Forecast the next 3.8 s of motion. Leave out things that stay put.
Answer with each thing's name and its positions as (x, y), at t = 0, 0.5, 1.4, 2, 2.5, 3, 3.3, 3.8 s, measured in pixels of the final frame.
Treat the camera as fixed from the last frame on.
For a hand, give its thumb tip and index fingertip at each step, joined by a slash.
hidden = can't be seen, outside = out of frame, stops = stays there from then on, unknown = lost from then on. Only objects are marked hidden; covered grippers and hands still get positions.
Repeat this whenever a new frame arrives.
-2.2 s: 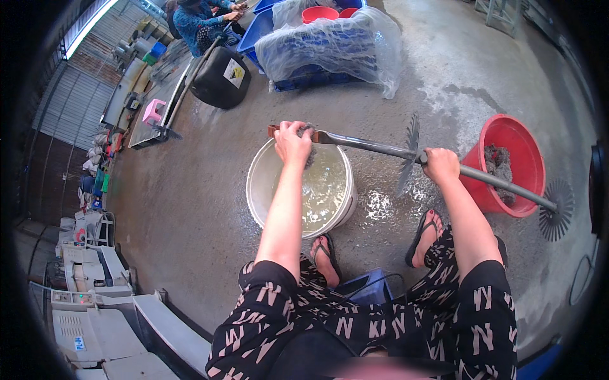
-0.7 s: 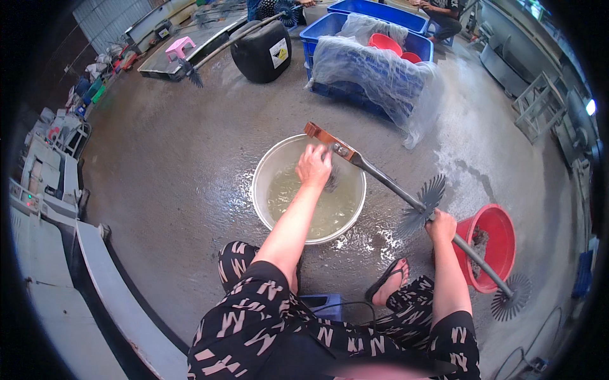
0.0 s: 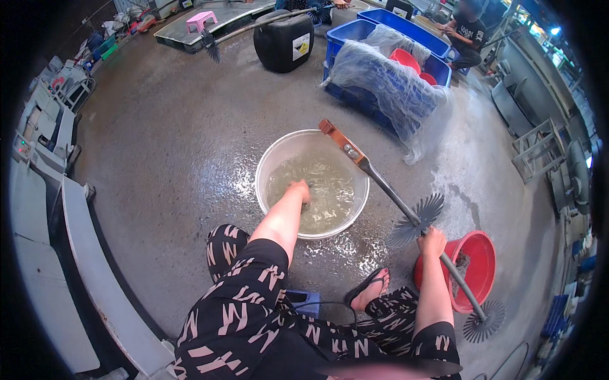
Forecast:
gray steel wool scrubber: (308, 189) (331, 147) (304, 164) (314, 176) (347, 163) (324, 150) (334, 159) (359, 190)
left hand: (305, 194)/(303, 181) (336, 153)/(334, 141) (301, 163)/(303, 147) (316, 174)/(316, 157) (352, 156)/(355, 142) (332, 148)/(327, 130) (338, 150)/(338, 137) (361, 179)/(364, 165)
right hand: (422, 236)/(427, 225) (423, 238)/(428, 229) (420, 242)/(425, 239) (420, 239)/(421, 234) stops

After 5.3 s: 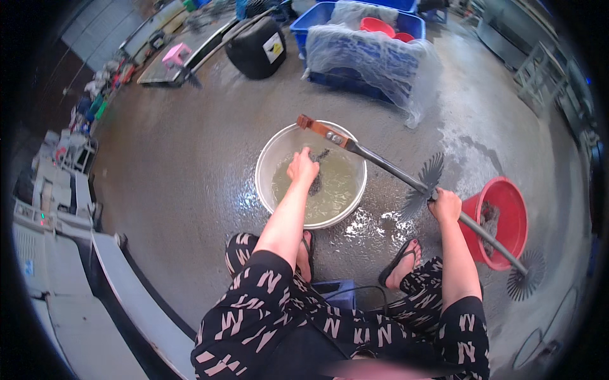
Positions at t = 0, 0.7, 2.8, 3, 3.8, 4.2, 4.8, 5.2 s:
gray steel wool scrubber: (314, 173) (328, 135) (332, 147) (332, 149) (323, 180) (314, 169) (314, 169) (319, 202)
left hand: (314, 167)/(311, 154) (335, 139)/(326, 123) (337, 136)/(339, 124) (337, 137)/(339, 124) (325, 177)/(329, 166) (323, 163)/(321, 150) (314, 179)/(313, 167) (327, 206)/(330, 192)

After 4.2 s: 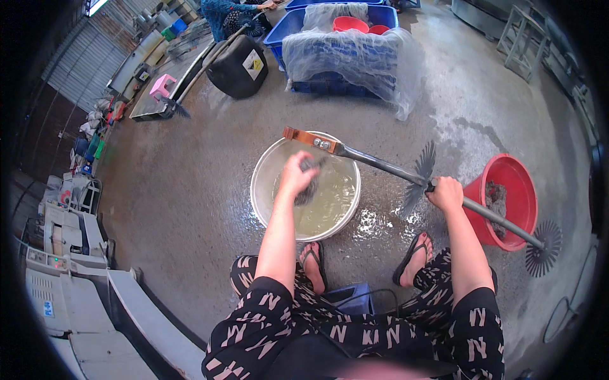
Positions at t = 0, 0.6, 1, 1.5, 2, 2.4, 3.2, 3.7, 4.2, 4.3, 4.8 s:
gray steel wool scrubber: (307, 180) (309, 180) (320, 212) (319, 209) (333, 164) (350, 172) (361, 176) (332, 173) (364, 170) (349, 174) (350, 184)
left hand: (315, 174)/(311, 161) (311, 189)/(308, 178) (328, 214)/(329, 200) (326, 210)/(325, 198) (345, 165)/(336, 158) (364, 171)/(361, 160) (374, 175)/(373, 162) (338, 173)/(331, 164) (370, 172)/(368, 158) (357, 167)/(354, 153) (365, 181)/(363, 167)
right hand: (431, 192)/(434, 184) (431, 191)/(435, 183) (433, 199)/(442, 189) (438, 201)/(441, 196) (438, 201)/(442, 197) (434, 203)/(442, 196) stops

